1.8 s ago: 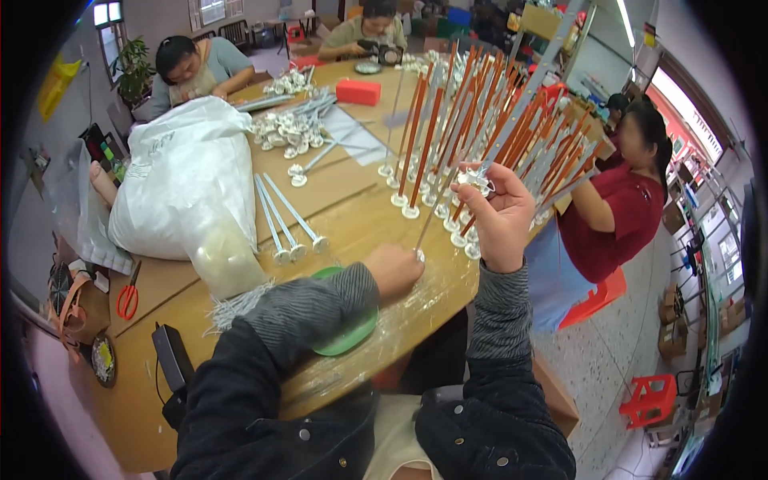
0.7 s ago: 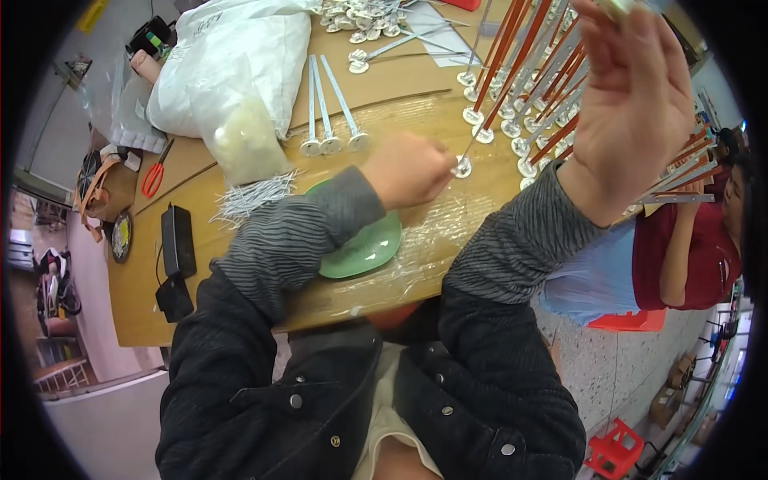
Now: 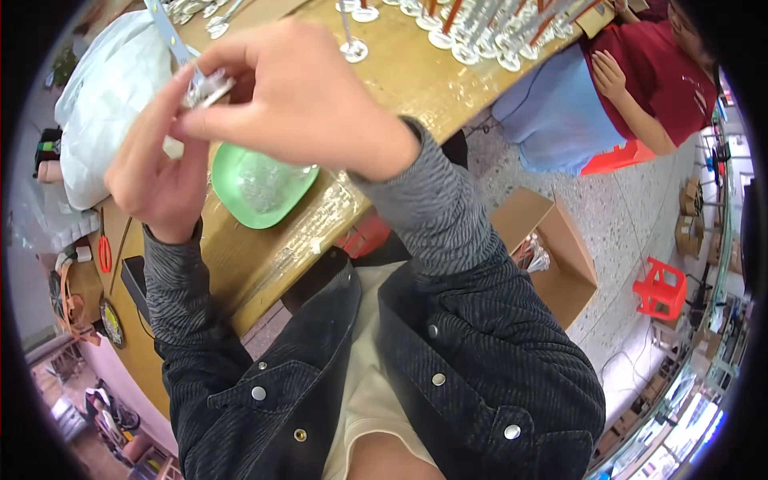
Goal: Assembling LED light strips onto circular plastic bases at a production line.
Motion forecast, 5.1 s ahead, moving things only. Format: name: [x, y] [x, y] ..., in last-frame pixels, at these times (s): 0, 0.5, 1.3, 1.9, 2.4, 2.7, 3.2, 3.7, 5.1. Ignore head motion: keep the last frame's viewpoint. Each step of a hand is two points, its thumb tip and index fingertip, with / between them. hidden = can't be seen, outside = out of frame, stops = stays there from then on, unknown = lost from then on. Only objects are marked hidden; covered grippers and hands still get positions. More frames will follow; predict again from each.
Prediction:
LED strip on round white base: [178, 48] [228, 52] [267, 118] hidden hidden hidden [316, 84] [360, 8] outside
LED strip on round white base: hidden hidden [456, 171] [456, 171] [455, 169] [457, 171] [478, 186] [544, 196] [142, 16]
left hand: [185, 107]/[175, 72] [249, 150]/[234, 129] [280, 142]/[266, 128] [296, 127]/[271, 110] [327, 119]/[304, 107] [332, 118]/[312, 107] [316, 116]/[303, 102] [354, 113]/[340, 91] [82, 71]/[80, 63]
right hand: [191, 124]/[205, 85] [445, 195]/[452, 177] [448, 213]/[448, 216] [451, 201]/[455, 202] [451, 194]/[454, 195] [451, 195]/[450, 197] [474, 202]/[473, 203] [532, 244]/[533, 238] [327, 15]/outside

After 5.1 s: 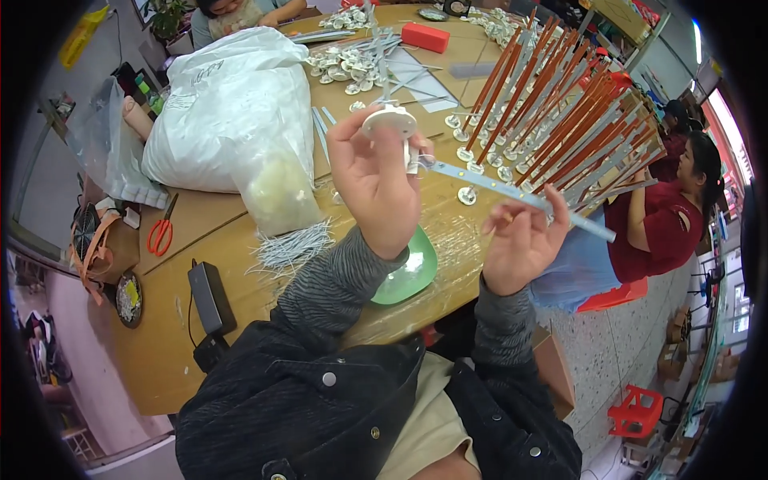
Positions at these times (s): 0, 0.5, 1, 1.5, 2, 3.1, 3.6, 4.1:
LED strip on round white base: [504, 190] [508, 158] [472, 106] [458, 100] [437, 104] [447, 138] [436, 146] [442, 141]
LED strip on round white base: [394, 106] [456, 120] [401, 86] [418, 87] [419, 94] [378, 107] [370, 113] [370, 110]
left hand: [384, 130]/[370, 111] [405, 132]/[418, 131] [349, 116]/[359, 112] [355, 115]/[368, 110] [362, 113]/[377, 110] [313, 131]/[349, 120] [315, 137]/[347, 127] [316, 140]/[344, 127]
right hand: [514, 214]/[544, 183] [510, 143]/[504, 130] [486, 105]/[551, 74] [436, 113]/[436, 113] [417, 129]/[417, 122] [438, 162]/[438, 132] [419, 157]/[418, 153] [422, 159]/[423, 151]

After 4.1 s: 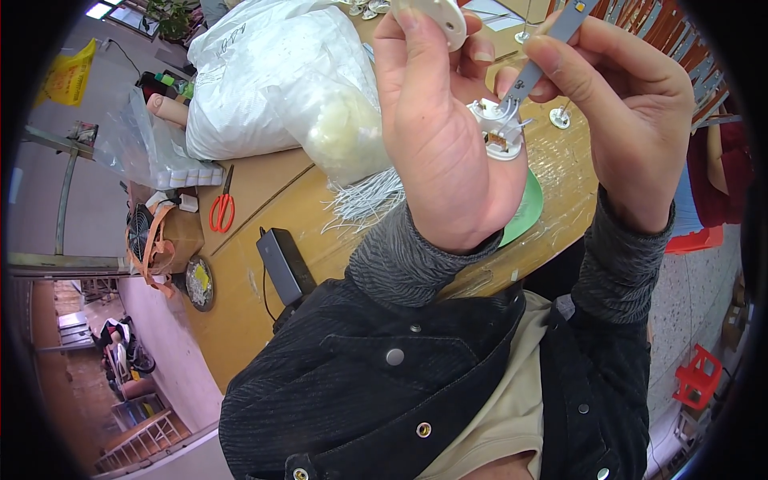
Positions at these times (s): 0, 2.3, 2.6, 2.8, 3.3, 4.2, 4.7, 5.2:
LED strip on round white base: [554, 34] [615, 125] [618, 123] [619, 125] [617, 120] [605, 100] [637, 101] [613, 98]
LED strip on round white base: [438, 14] hidden hidden hidden hidden hidden [244, 14] outside
right hand: [533, 58]/[530, 48] [591, 148]/[592, 145] [590, 150]/[593, 143] [589, 150]/[594, 143] [598, 141]/[599, 139] [594, 128]/[597, 124] [589, 138]/[596, 134] [637, 170]/[650, 160]

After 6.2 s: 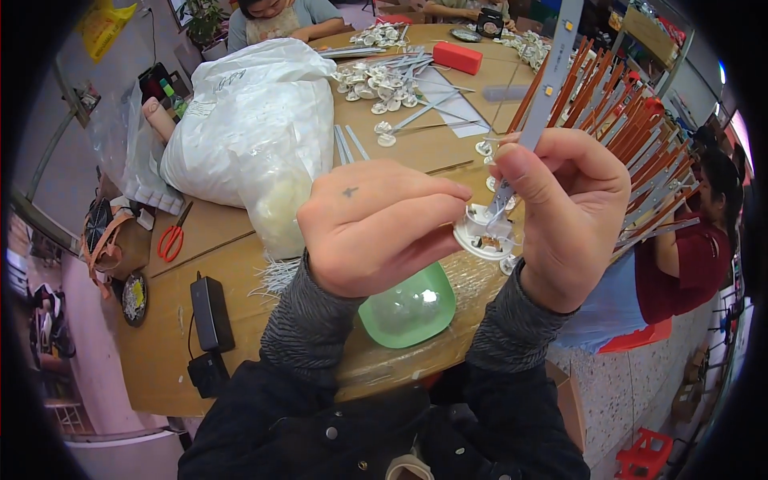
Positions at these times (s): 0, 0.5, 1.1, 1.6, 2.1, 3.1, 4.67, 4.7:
LED strip on round white base: [542, 102] [476, 133] [461, 196] [463, 192] [466, 189] [465, 187] [504, 293] [504, 292]
left hand: [463, 225]/[456, 199] [440, 208]/[435, 170] [453, 210]/[451, 199] [453, 211]/[455, 198] [455, 213]/[457, 203] [449, 219]/[449, 209] [432, 358]/[455, 341] [434, 369]/[457, 354]
right hand: [498, 160]/[508, 143] [458, 168]/[462, 159] [454, 222]/[453, 212] [456, 219]/[455, 208] [455, 220]/[456, 208] [453, 219]/[453, 208] [458, 376]/[492, 371] [460, 375]/[493, 367]

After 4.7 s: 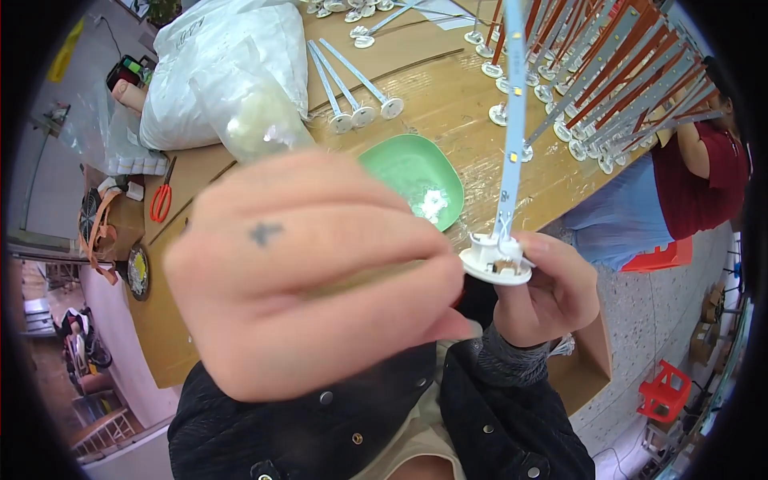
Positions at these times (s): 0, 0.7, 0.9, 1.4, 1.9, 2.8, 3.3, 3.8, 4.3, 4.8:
LED strip on round white base: [515, 126] [472, 68] [468, 67] [479, 89] [348, 64] [362, 93] [352, 90] [349, 31] [346, 13] [375, 5]
left hand: [431, 243]/[457, 202] [440, 215]/[471, 197] [436, 215]/[466, 198] [441, 217]/[465, 201] [335, 66]/[341, 49] [351, 89]/[357, 76] [347, 84]/[354, 70] [342, 38]/[340, 28] [339, 23]/[336, 20] [369, 25]/[373, 14]
right hand: [477, 266]/[519, 248] [501, 222]/[522, 193] [499, 222]/[518, 195] [511, 222]/[529, 198] [486, 184]/[490, 164] [445, 199]/[444, 184] [422, 214]/[416, 202] [416, 208]/[411, 199] [402, 169]/[401, 166] [425, 40]/[428, 25]

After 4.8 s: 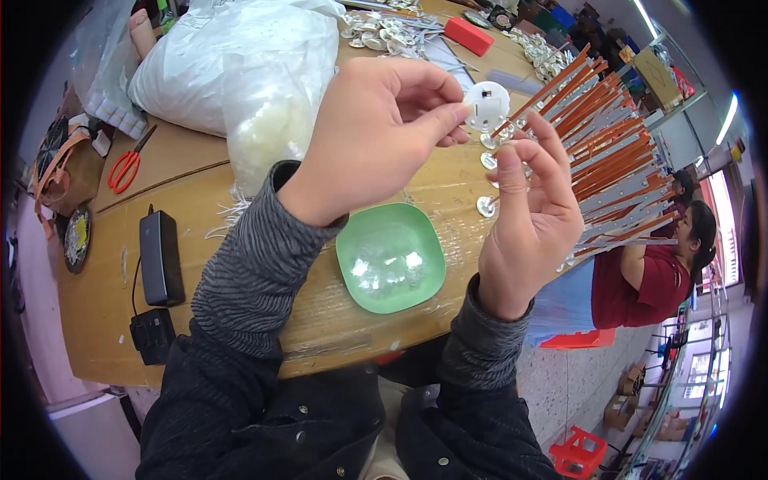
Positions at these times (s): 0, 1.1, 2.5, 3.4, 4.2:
LED strip on round white base: [475, 96] [472, 80] [446, 81] [383, 123] hidden
left hand: [463, 113]/[465, 100] [491, 157]/[503, 143] [482, 154]/[490, 145] [381, 139]/[384, 137] [434, 168]/[431, 156]
right hand: [502, 153]/[508, 139] [523, 162]/[539, 148] [523, 156]/[534, 148] [513, 274]/[514, 274] [512, 232]/[518, 228]

